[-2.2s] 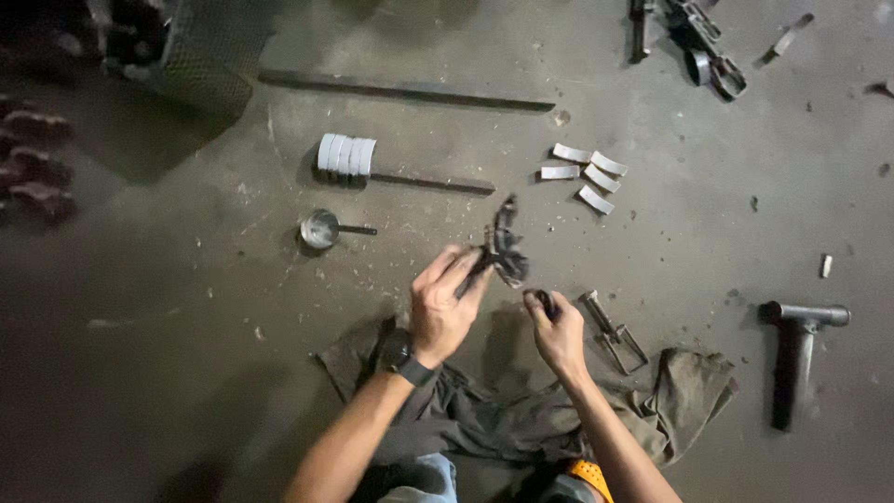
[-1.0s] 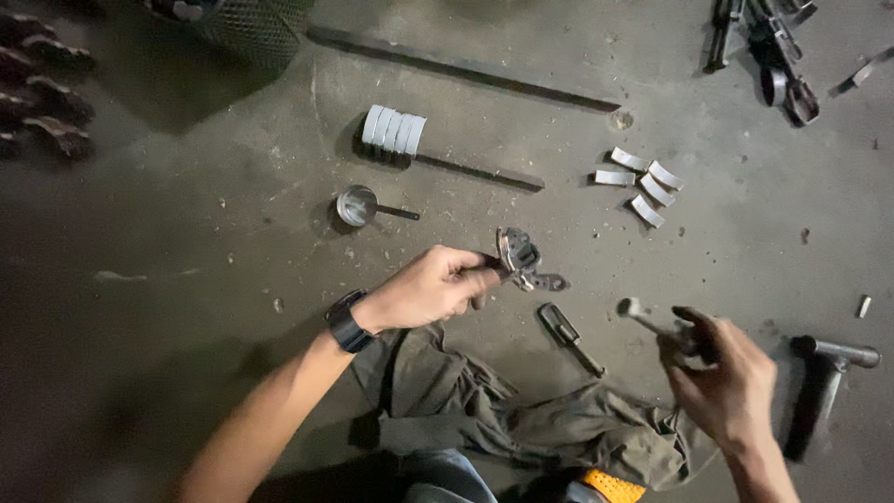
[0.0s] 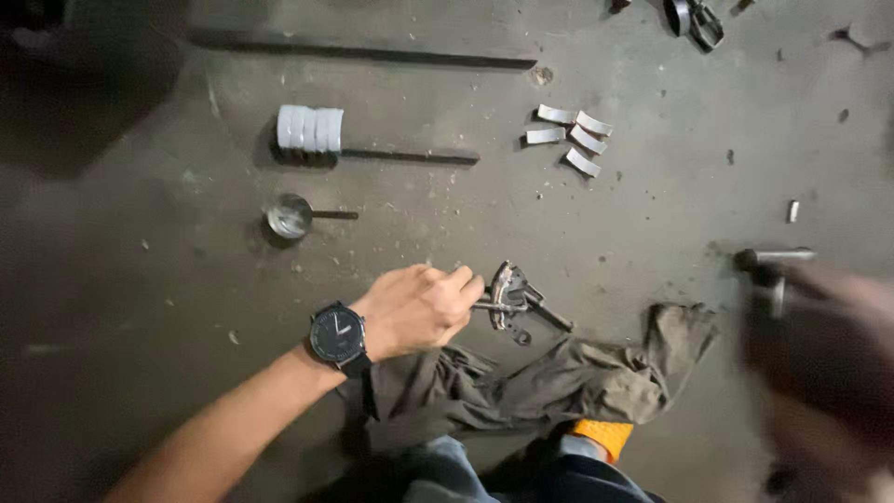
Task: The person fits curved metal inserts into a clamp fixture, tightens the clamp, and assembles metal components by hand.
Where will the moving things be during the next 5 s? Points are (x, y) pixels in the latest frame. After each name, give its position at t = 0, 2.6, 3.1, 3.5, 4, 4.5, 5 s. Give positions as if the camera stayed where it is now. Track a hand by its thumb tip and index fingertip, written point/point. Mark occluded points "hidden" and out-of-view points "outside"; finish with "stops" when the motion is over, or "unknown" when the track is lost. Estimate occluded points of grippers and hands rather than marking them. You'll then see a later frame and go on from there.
long-bolt screw clamp: (701, 24) (701, 24) (690, 4) (737, 137) (609, 220) (455, 244) (220, 310)
right hand: (625, 331)/(630, 264) (657, 245)/(656, 231) (693, 57)/(708, 25) (716, 152)/(702, 142) (605, 184)/(585, 168) (501, 225)/(493, 180) (334, 167)/(342, 160)

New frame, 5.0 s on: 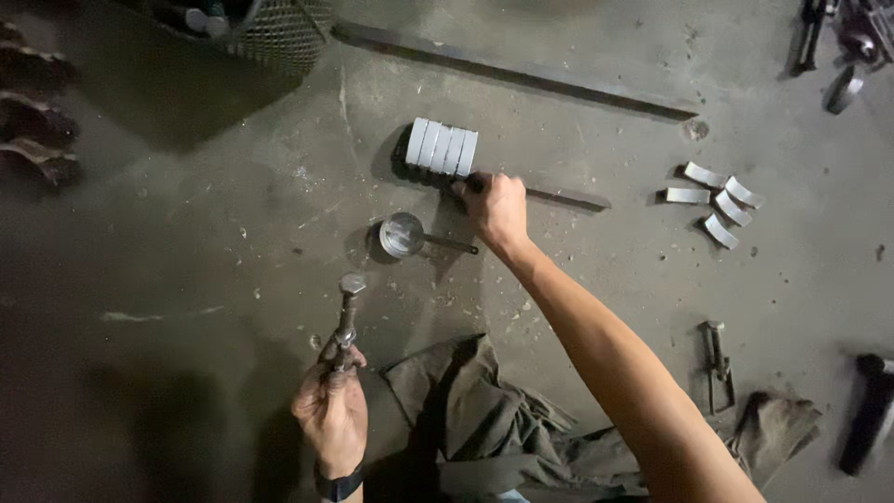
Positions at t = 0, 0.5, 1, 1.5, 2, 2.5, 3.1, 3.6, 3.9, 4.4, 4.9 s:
long-bolt screw clamp: (345, 335) (623, 302) (837, 275) (752, 314) (735, 291) (705, 288) (819, 367) outside outside outside (680, 296)
curved silver brake shoe: (465, 154) (782, 281) (770, 320) (688, 316) (694, 305) (680, 298) (741, 355) (797, 414) (792, 417) (749, 360) hidden
curved lining with orange face: (732, 208) (732, 208) (732, 208) (732, 208) (727, 205) (722, 202) (772, 371) (756, 389) (758, 392) (719, 344) (665, 323)
left hand: (344, 365)/(342, 353) (586, 337)/(586, 282) (733, 332)/(718, 275) (649, 288)/(670, 286) (668, 289)/(680, 266) (648, 289)/(657, 263) (712, 352)/(729, 319) (790, 439)/(803, 387) (794, 442)/(807, 398) (738, 358)/(759, 346) (649, 322)/(665, 287)
right hand: (460, 188)/(467, 180) (809, 325)/(808, 317) (801, 369)/(782, 353) (736, 311)/(753, 289) (799, 278)/outside (706, 236)/(732, 199) (840, 426)/(859, 431) (778, 441)/(825, 429) (780, 442)/(823, 430) (857, 428)/outside outside

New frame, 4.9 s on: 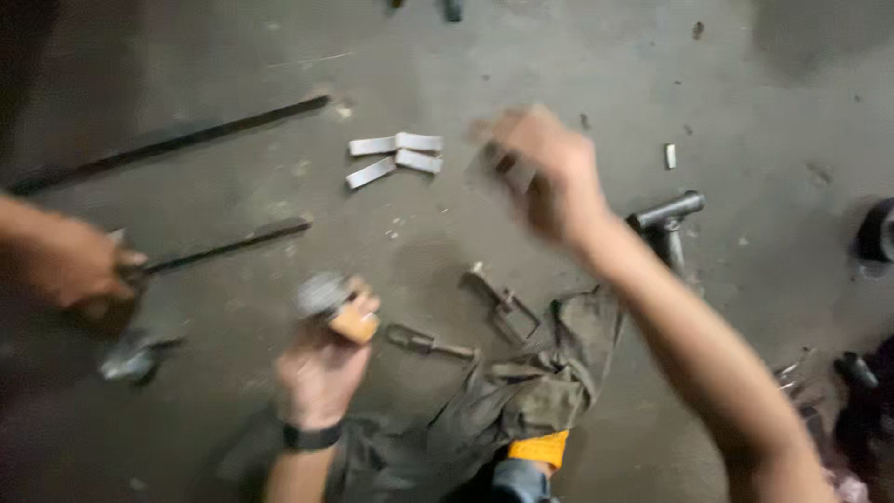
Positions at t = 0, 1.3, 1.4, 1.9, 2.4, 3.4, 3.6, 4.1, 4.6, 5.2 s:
long-bolt screw clamp: (328, 302) (372, 343) (346, 325) (252, 351) (249, 357) (264, 412) (284, 404) (322, 394) (351, 379) (369, 383)
curved silver brake shoe: hidden (339, 343) (314, 336) (245, 387) (250, 396) (288, 384) (293, 385) (303, 376) (286, 384) (268, 412)
curved lining with orange face: (352, 323) (359, 361) (338, 351) (245, 389) (268, 409) hidden hidden hidden hidden hidden
curved steel backing strip: hidden (503, 163) (456, 270) (268, 407) (262, 409) (260, 366) (266, 362) (286, 359) (273, 370) (271, 403)
left hand: (303, 345)/(327, 294) (313, 353)/(336, 330) (292, 351)/(312, 328) (212, 407)/(246, 374) (212, 407)/(248, 379) (240, 394)/(274, 354) (255, 385)/(286, 351) (283, 372)/(299, 347) (269, 383)/(283, 352) (301, 427)/(291, 389)
right hand: (501, 156)/(489, 127) (516, 183)/(514, 186) (469, 292)/(470, 272) (294, 445)/(302, 412) (284, 441)/(275, 417) outside/(174, 452) (194, 483)/(231, 438) (297, 438)/(321, 407) (334, 438)/(349, 413) (422, 370)/(454, 379)

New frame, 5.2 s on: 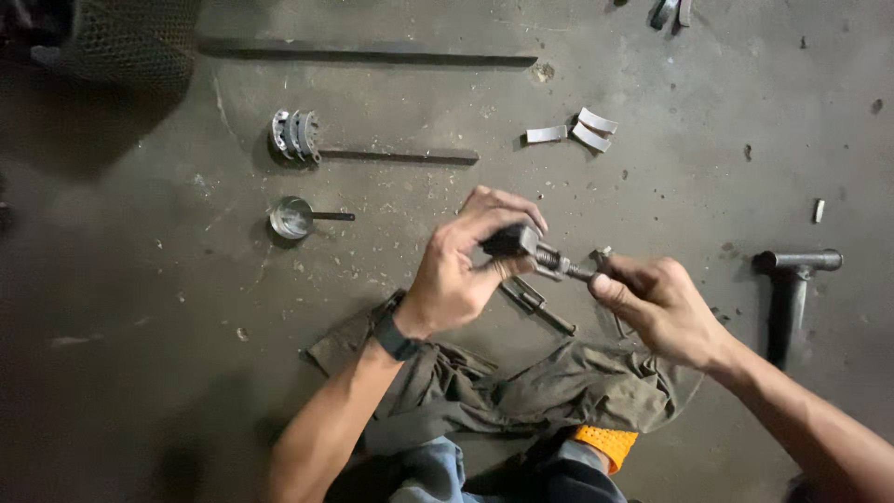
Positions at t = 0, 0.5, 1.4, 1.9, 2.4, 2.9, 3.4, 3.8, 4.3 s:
narrow-frame screw clamp: (536, 306) (536, 306) (536, 306) (536, 306) (654, 341) (591, 382) (619, 325) (577, 303) (542, 285)
long-bolt screw clamp: (566, 267) (567, 278) (553, 283) (494, 266) (508, 296) (542, 327) (563, 267) (533, 261) (540, 262)
curved silver brake shoe: (508, 245) (533, 251) (556, 245) (474, 247) (497, 273) (531, 300) (545, 244) (518, 220) (528, 216)
curved steel backing strip: (514, 238) (538, 245) (566, 242) (481, 235) (507, 264) (546, 291) (558, 233) (530, 213) (514, 234)
left hand: (536, 263)/(534, 232) (557, 274)/(554, 236) (528, 279)/(552, 221) (494, 269)/(480, 245) (508, 304)/(496, 273) (530, 336)/(531, 295) (561, 272)/(546, 248) (503, 239)/(508, 200) (495, 273)/(495, 257)
right hand: (592, 285)/(616, 304) (591, 283)/(597, 312) (579, 300)/(577, 333) (556, 289)/(560, 281) (605, 327)/(581, 303) (582, 410)/(564, 388) (600, 313)/(591, 295) (576, 314)/(593, 278) (565, 286)/(540, 301)

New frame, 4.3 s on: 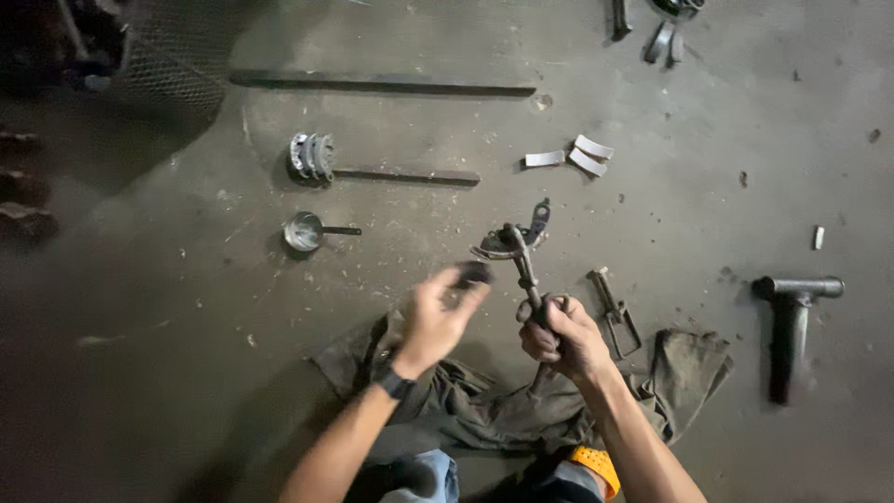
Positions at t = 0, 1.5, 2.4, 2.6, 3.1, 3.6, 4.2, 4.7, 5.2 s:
long-bolt screw clamp: (619, 18) (619, 18) (572, 186) (535, 203) (282, 321) (378, 259) (534, 185) (540, 204) (489, 218)
curved silver brake shoe: (324, 158) (324, 158) (324, 158) (324, 158) (321, 159) (436, 139) (547, 244) (522, 245) (481, 225)
left hand: (483, 289)/(484, 274) (214, 233)/(206, 240) (513, 238)/(541, 244) (477, 262)/(493, 256) (255, 331)/(246, 317) (320, 285)/(304, 262) (530, 256)/(529, 191) (495, 231)/(517, 226) (465, 221)/(479, 202)
right hand: (551, 303)/(528, 318) (635, 30)/(650, 22) (553, 135)/(539, 126) (472, 172)/(470, 142) (338, 186)/(350, 180) (467, 165)/(476, 168) (570, 278)/(569, 271) (540, 216)/(543, 193) (546, 176)/(561, 97)

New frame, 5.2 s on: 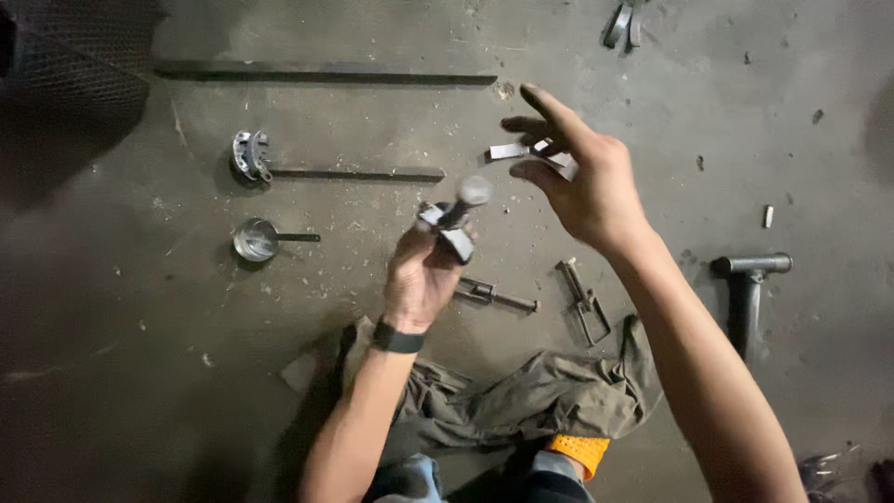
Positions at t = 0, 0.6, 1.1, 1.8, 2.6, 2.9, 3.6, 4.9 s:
long-bolt screw clamp: (455, 214) (461, 220) (520, 226) (573, 286) (573, 288) (542, 238) (459, 231) (542, 213)
curved silver brake shoe: (447, 233) (439, 234) (456, 245) (452, 277) (452, 280) (487, 268) (449, 205) (457, 241)
curved lining with orange face: (508, 151) (529, 158) (507, 265) (488, 273) (488, 275) (512, 266) (451, 229) hidden
curved steel backing strip: (616, 27) (616, 27) (616, 27) (616, 27) (616, 27) (616, 27) (616, 27) (492, 222)
left hand: (430, 229)/(444, 206) (416, 238)/(437, 214) (444, 259)/(470, 229) (469, 299)/(485, 261) (472, 298)/(483, 267) (473, 253)/(500, 243) (430, 216)/(446, 203) (446, 238)/(470, 226)
right hand: (514, 177)/(527, 92) (537, 174)/(549, 165) (516, 298)/(530, 294) (501, 307)/(514, 291) (499, 314)/(516, 293) (507, 263)/(514, 226) (593, 100)/(593, 93) (483, 265)/(507, 237)

